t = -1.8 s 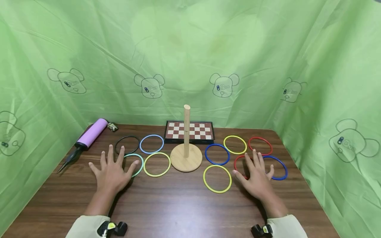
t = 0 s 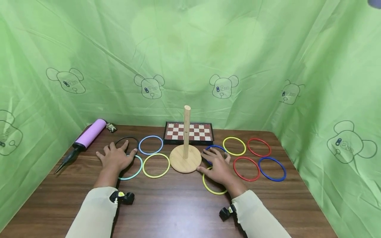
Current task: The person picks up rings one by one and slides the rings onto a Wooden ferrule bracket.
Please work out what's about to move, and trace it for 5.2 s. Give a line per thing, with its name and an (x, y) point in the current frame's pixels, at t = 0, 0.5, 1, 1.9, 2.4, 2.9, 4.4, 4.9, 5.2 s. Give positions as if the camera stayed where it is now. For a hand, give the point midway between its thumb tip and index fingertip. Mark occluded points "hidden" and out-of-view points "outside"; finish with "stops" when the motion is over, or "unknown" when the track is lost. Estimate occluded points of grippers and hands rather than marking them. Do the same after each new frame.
black plastic ring: (127, 146) (127, 146) (124, 146) (135, 135) (146, 128) (155, 120) (184, 138) (185, 151) (186, 154)
left hand: (128, 145) (128, 145) (124, 144) (137, 135) (146, 129) (155, 120) (181, 140) (182, 152) (183, 153)

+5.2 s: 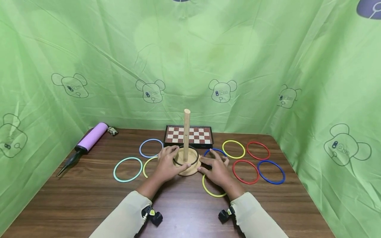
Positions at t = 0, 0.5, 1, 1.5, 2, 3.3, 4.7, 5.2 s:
light blue plastic ring: (151, 148) (151, 148) (151, 148) (151, 148) (151, 148) (151, 148) (150, 144) (149, 138)
left hand: (183, 156) (183, 160) (184, 161) (179, 155) (163, 148) (154, 148) (152, 144) (151, 140)

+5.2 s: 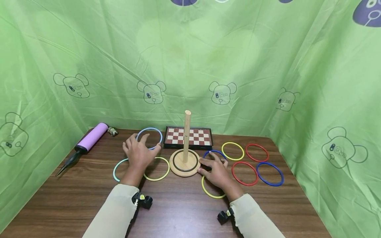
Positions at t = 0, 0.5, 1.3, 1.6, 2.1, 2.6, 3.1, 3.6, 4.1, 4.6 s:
light blue plastic ring: (149, 139) (152, 135) (160, 118) (164, 113) (176, 115) (185, 127) (186, 143) (186, 154) (186, 157) (186, 159)
left hand: (152, 141) (155, 136) (162, 121) (165, 116) (178, 120) (185, 133) (186, 147) (186, 157) (185, 162) (185, 161)

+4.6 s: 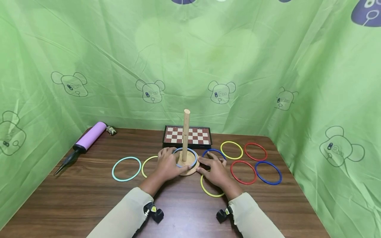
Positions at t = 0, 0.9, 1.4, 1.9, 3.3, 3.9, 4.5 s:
left hand: (184, 160) (185, 162) (185, 161) (185, 161) (160, 167) stops

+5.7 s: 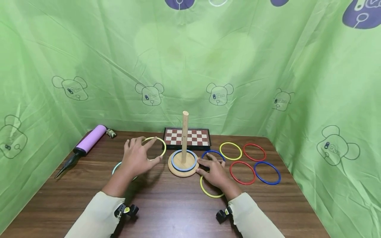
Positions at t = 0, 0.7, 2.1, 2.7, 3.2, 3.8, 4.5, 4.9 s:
pale yellow-green plastic ring: (152, 149) (154, 120) (180, 131) (182, 150) (183, 155) (184, 158) stops
left hand: (156, 148) (158, 118) (181, 132) (184, 150) (184, 156) (186, 162) stops

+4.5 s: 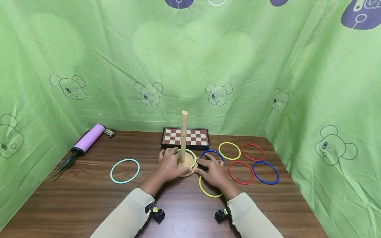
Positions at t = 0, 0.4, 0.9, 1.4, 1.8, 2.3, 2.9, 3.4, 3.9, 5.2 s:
mint green plastic ring: (125, 171) (125, 171) (125, 171) (125, 171) (125, 171) (125, 171) (125, 171) (125, 171) (132, 163) (153, 121)
left hand: (186, 162) (185, 163) (177, 159) (161, 159) (149, 162) (138, 166) (130, 169) (130, 168) (136, 158) (155, 120)

